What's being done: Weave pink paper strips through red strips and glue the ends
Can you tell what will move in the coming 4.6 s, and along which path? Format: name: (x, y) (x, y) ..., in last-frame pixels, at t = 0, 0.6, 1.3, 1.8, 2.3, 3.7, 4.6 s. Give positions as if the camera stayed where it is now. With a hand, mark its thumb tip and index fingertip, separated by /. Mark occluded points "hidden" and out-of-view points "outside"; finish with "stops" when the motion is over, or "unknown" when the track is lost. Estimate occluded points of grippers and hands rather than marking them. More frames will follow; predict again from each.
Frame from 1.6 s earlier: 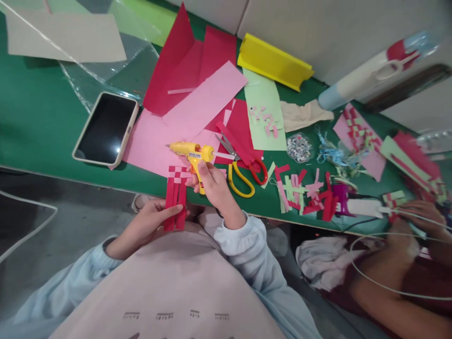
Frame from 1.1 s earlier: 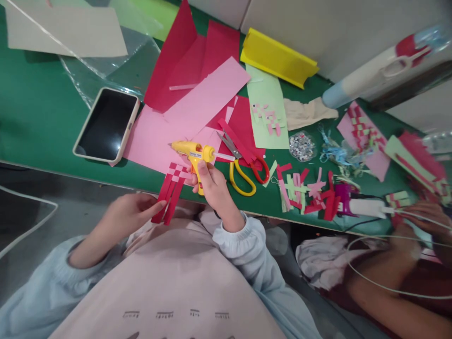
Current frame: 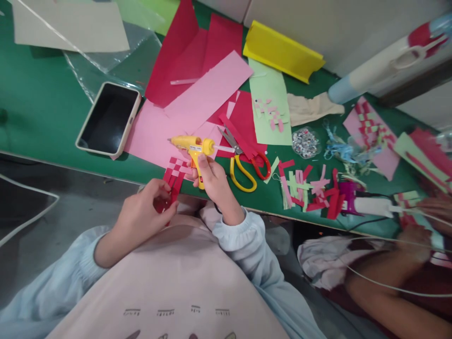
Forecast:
left hand: (175, 202)/(167, 193) (181, 179)/(167, 175) (174, 169)/(160, 164) (175, 166)/(159, 159) (176, 162)/(162, 157) (176, 182)/(168, 179) (181, 181)/(172, 179)

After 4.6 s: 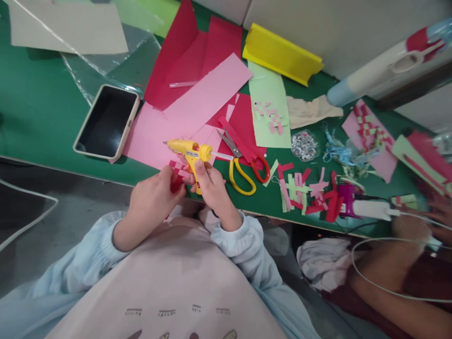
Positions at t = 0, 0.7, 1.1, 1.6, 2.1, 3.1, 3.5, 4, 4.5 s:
yellow hot glue gun: (191, 152) (194, 151) (195, 151) (195, 151) (194, 151) (195, 150) (194, 144) (205, 159) (223, 190)
left hand: (180, 185)/(171, 182) (173, 183)/(162, 190) (174, 185)/(168, 186) (173, 192)/(173, 190) (175, 196)/(176, 188) (163, 195)/(166, 195) (159, 186)/(165, 183) (165, 185)/(177, 177) (165, 178)/(182, 176)
right hand: (197, 158)/(191, 176) (200, 158)/(192, 175) (201, 158)/(190, 173) (200, 158)/(190, 173) (200, 157)/(188, 171) (201, 156)/(190, 170) (200, 150)/(191, 167) (213, 165)/(200, 178) (231, 197)/(213, 206)

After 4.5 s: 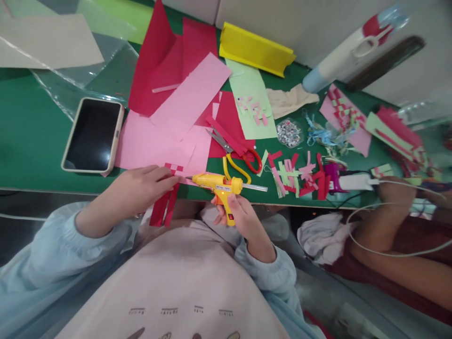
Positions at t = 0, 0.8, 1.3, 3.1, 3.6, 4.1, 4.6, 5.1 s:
yellow hot glue gun: (220, 186) (210, 188) (206, 188) (200, 191) (200, 191) (208, 193) (218, 183) (214, 182)
left hand: (161, 184)/(178, 179) (162, 188)/(169, 186) unknown
right hand: (228, 191)/(213, 204) (215, 194)/(209, 210) (210, 194)/(211, 213) (203, 201)/(201, 209) (204, 201)/(203, 213) (214, 201)/(212, 214) (224, 187)/(212, 203) (220, 186)/(210, 202)

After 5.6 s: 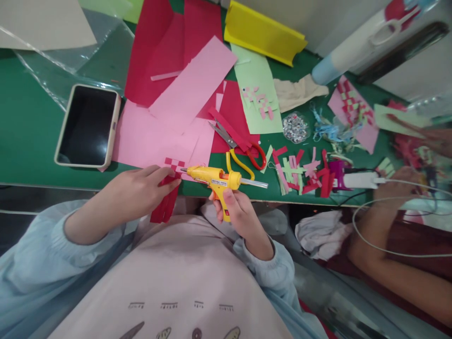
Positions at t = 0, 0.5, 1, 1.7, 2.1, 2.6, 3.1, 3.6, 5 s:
yellow hot glue gun: (216, 180) (217, 179) (215, 180) (205, 164) (199, 159) (199, 158) (188, 159) (189, 158) (181, 165)
red and pink woven paper strips: (174, 174) (174, 173) (174, 175) (172, 176) (171, 176) (171, 177) (168, 180) stops
left hand: (161, 188)/(177, 182) (161, 187)/(178, 180) (158, 187)/(174, 178) (151, 190)/(165, 188) (156, 202)/(143, 219) (170, 203)/(170, 210) (171, 194)/(180, 198) (171, 197)/(179, 199) (179, 196)/(177, 200)
right hand: (222, 184)/(212, 200) (224, 183)/(212, 200) (221, 184)/(210, 200) (211, 172)/(195, 184) (203, 165)/(191, 177) (203, 164)/(190, 175) (193, 165)/(184, 179) (194, 162)/(185, 178) (185, 171)/(178, 179)

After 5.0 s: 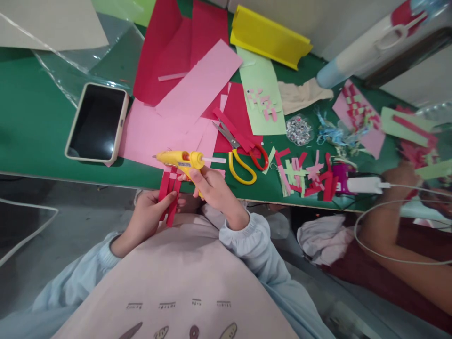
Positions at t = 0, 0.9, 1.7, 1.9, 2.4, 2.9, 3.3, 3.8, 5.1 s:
yellow hot glue gun: (185, 162) (192, 155) (197, 123) (191, 116) (190, 121) stops
red and pink woven paper strips: (171, 180) (172, 179) (175, 181) (176, 182) (178, 190) (187, 204) (187, 206) (186, 206) (183, 211)
left hand: (182, 193)/(179, 197) (177, 194)/(176, 202) (180, 198)/(183, 202) (180, 199)/(184, 202) (186, 207)/(191, 210) unknown
right hand: (188, 168)/(181, 177) (196, 159)/(185, 169) (204, 135)/(209, 127) (205, 125)/(200, 120) (201, 189)/(206, 198) (195, 205)/(195, 210) (195, 208)/(193, 212) (193, 209)/(191, 213) (192, 202)/(196, 210)

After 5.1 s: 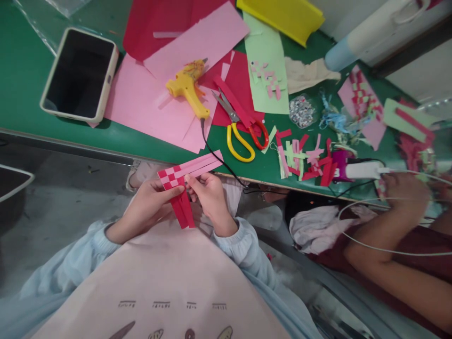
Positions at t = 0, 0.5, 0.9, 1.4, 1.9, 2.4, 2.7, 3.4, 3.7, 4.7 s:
red and pink woven paper strips: (175, 183) (175, 183) (174, 187) (176, 191) (174, 193) (175, 193) (173, 193) (181, 191) (181, 192) (177, 196)
left hand: (186, 187)/(185, 185) (177, 178)/(177, 178) (175, 175)/(172, 177) (177, 181)/(172, 180) (174, 184)/(170, 182) (172, 183)/(169, 182) (173, 184)/(171, 183) (173, 188)/(170, 189) (172, 190)/(169, 187) (169, 194)/(169, 197)
right hand: (185, 173)/(190, 185) (185, 176)/(190, 185) (181, 179)/(184, 185) (179, 175)/(183, 185) (175, 177)/(183, 190) (176, 177)/(183, 190) (175, 178)/(184, 192) (185, 179)/(184, 178) (184, 180)/(185, 181) (173, 189)/(172, 194)

